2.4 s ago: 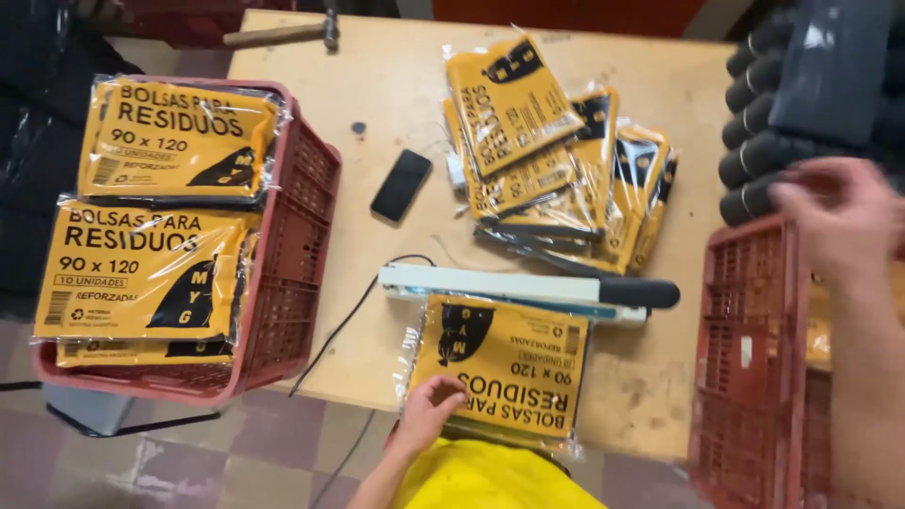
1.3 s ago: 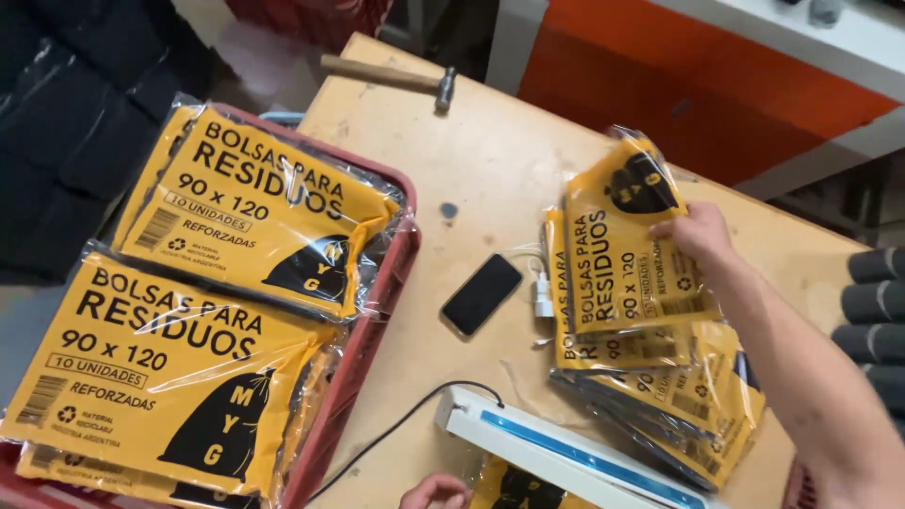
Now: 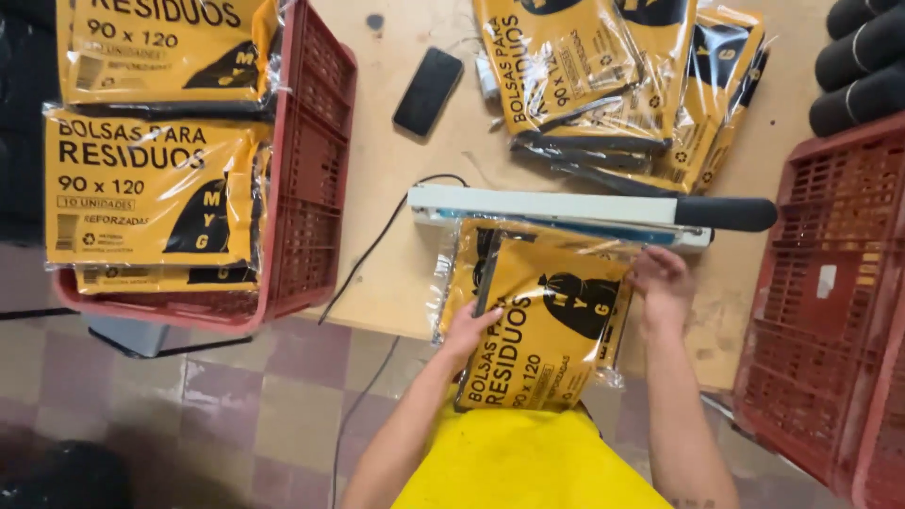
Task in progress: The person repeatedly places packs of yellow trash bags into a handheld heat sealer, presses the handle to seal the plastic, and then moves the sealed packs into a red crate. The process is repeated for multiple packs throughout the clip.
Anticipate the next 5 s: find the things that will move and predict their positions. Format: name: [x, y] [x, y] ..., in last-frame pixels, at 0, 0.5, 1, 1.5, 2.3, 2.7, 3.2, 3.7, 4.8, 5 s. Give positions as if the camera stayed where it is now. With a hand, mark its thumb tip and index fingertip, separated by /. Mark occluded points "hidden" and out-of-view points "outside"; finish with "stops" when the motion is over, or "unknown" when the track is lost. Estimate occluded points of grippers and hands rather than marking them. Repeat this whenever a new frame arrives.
yellow pack of trash bags: [547, 325] [539, 315] [534, 312] [540, 306] [541, 308] [541, 309] [538, 311] [535, 313] [559, 355] [693, 357]
white heat sealer with black handle: [583, 213] [583, 213] [583, 213] [583, 213] [575, 224] [569, 223] [568, 219] stops
left hand: [511, 315]/[503, 307] [494, 244]/[493, 246] [489, 230]/[489, 229] [481, 225]/[480, 226] [476, 229]/[479, 231] [475, 229]/[479, 235] [472, 233]/[478, 242] [477, 240]/[480, 245] [507, 325]/[505, 326] [502, 321]/[515, 323]
right hand: [637, 258]/[653, 248] [608, 238]/[611, 237] [618, 246]/[620, 247] [621, 245]/[632, 256] [696, 186]/[712, 188] [693, 183]/[703, 187] [693, 182]/[703, 187] [693, 181]/[702, 191] [578, 382]/[590, 349] [716, 421]/[739, 397]

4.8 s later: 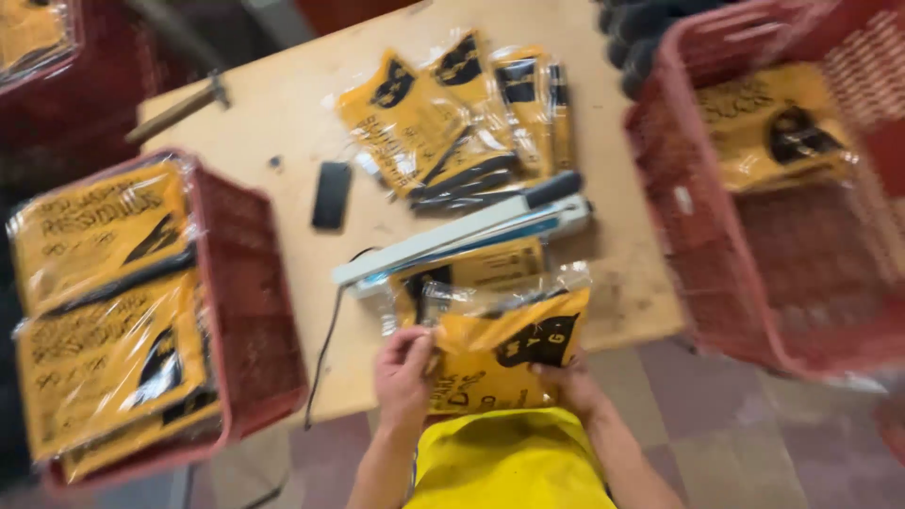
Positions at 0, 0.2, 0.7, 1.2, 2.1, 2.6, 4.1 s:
yellow pack of trash bags: [502, 351] [619, 305] [824, 73] [758, 119] stops
yellow pack of trash bags: [400, 124] [400, 124] [400, 124] [400, 124] [371, 125] [389, 79] [480, 332]
left hand: [429, 338]/[428, 339] [408, 330]/[419, 327] [408, 342]/[414, 340] [401, 329]/[408, 331] [341, 286]/[346, 281] [325, 255]/[313, 215] [419, 283]/[423, 289]
right hand: [529, 368]/[532, 337] [654, 348]/[669, 320] [843, 118]/[858, 98] [778, 24]/[755, 38] [410, 105]/[416, 109] [500, 80]/[505, 79] [534, 246]/[539, 248]

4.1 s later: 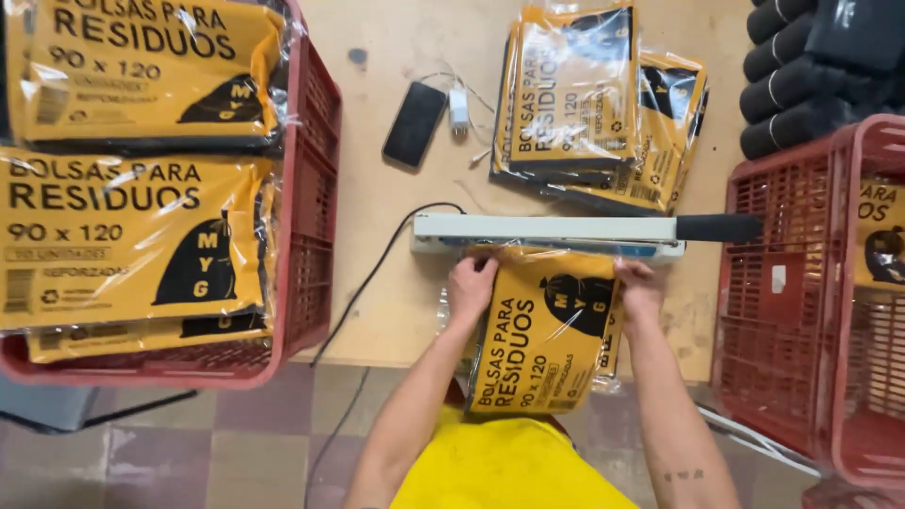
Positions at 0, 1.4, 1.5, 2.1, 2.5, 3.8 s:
white heat sealer with black handle: [577, 233] [574, 236] [565, 237] [556, 238] [558, 237] [576, 234]
left hand: [502, 262]/[496, 267] [476, 257]/[485, 268] [480, 261]/[483, 263] [484, 257]/[488, 265] [487, 262]/[489, 271] [541, 310]/[527, 292]
right hand: [612, 263]/[616, 268] [686, 198]/[702, 193] [666, 215]/[683, 206] [659, 228]/[659, 222] [656, 225]/[656, 218] [785, 239]/[767, 239]

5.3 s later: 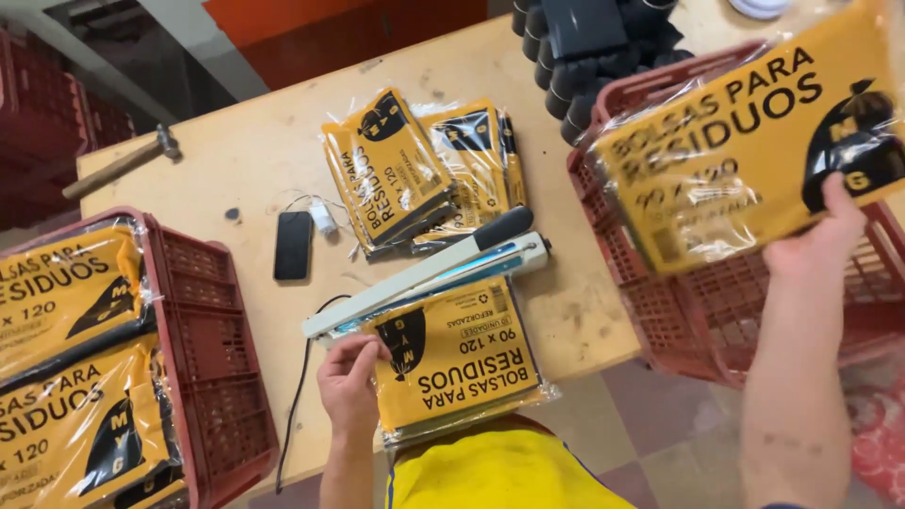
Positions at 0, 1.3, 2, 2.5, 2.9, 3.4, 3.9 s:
yellow pack of trash bags: [749, 148] [684, 164] stops
yellow pack of trash bags: [386, 167] [356, 147] [451, 359] [453, 381] [447, 380] [452, 374] [455, 373]
left hand: [375, 344]/[377, 345] [278, 353]/[281, 344] [409, 387]/[404, 364] [431, 384]/[420, 378] [386, 331]/[389, 335] [377, 330]/[384, 336] [384, 339]/[390, 341]
right hand: [831, 170]/[811, 155] [371, 137]/[378, 130] [510, 312]/[514, 304] [489, 320]/[495, 315] [478, 286]/[487, 288] stops

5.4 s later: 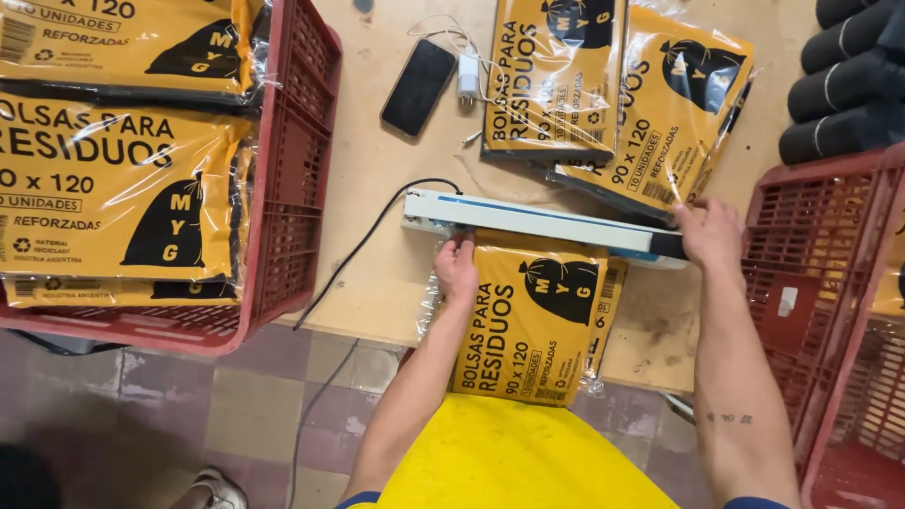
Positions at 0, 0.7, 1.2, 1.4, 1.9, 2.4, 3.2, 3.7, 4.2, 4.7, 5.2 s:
yellow pack of trash bags: [530, 324] [533, 320] [530, 320] [531, 320] [524, 326] [542, 370] [901, 265] stops
yellow pack of trash bags: [554, 73] [554, 73] [554, 73] [554, 73] [554, 73] [554, 73] [554, 73] [554, 73] [539, 57] [547, 23] [609, 263]
left hand: [466, 240]/[473, 252] [469, 239]/[475, 252] [493, 262]/[480, 256] [500, 270]/[487, 260] [497, 289]/[488, 276] [524, 389]/[525, 359] [474, 371]/[481, 359] [473, 370]/[478, 341] [425, 294]/[428, 283] [410, 267]/[413, 260] [467, 334]/[474, 272]
right hand: [676, 202]/[693, 203] [677, 200]/[687, 206] [676, 198]/[684, 208] [677, 200]/[685, 208] [805, 247]/[797, 243] [552, 399]/[559, 360] outside [750, 109]/[770, 92] [573, 85]/[600, 77] [578, 23]/[586, 19] [647, 313]/[658, 272]

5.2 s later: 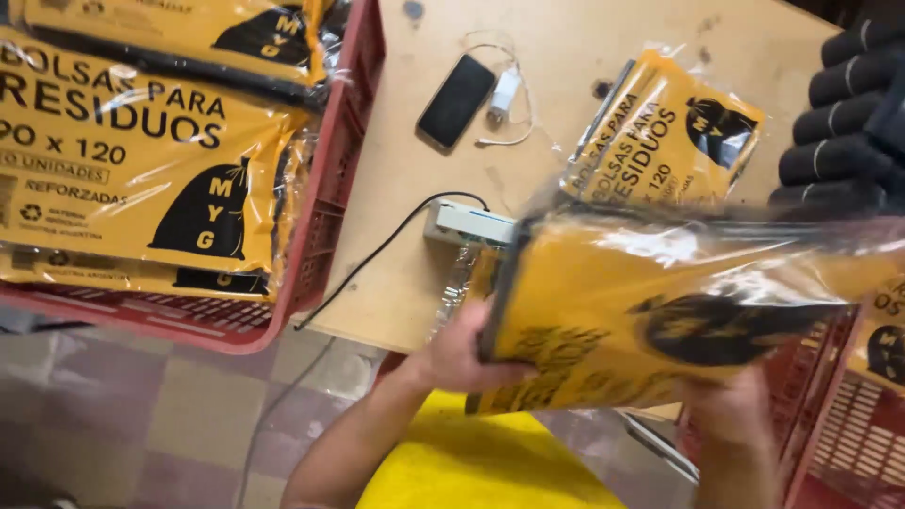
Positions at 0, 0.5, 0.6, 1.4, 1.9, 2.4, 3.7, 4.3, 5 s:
yellow pack of trash bags: [665, 311] [528, 356] [528, 353] [527, 348] [525, 348] [529, 349] [532, 350] [539, 347] [541, 350]
white heat sealer with black handle: [481, 226] [481, 226] [481, 226] [481, 226] [481, 226] [481, 226] [481, 226] [481, 226] [597, 271]
left hand: [532, 368]/[540, 307] [491, 328]/[487, 327] [498, 315]/[492, 312] [495, 271]/[499, 272] [486, 270]/[490, 276] [481, 270]/[482, 282] [501, 274]/[495, 277] [502, 270]/[489, 267] [503, 270]/[499, 275]
right hand: [675, 357]/[685, 319] [584, 340]/[589, 331] [587, 329]/[592, 323] [617, 293]/[621, 289] [631, 286]/[630, 286] [614, 290]/[617, 293] [607, 290]/[609, 292] [637, 299]/[645, 306] [676, 256]/[685, 262]

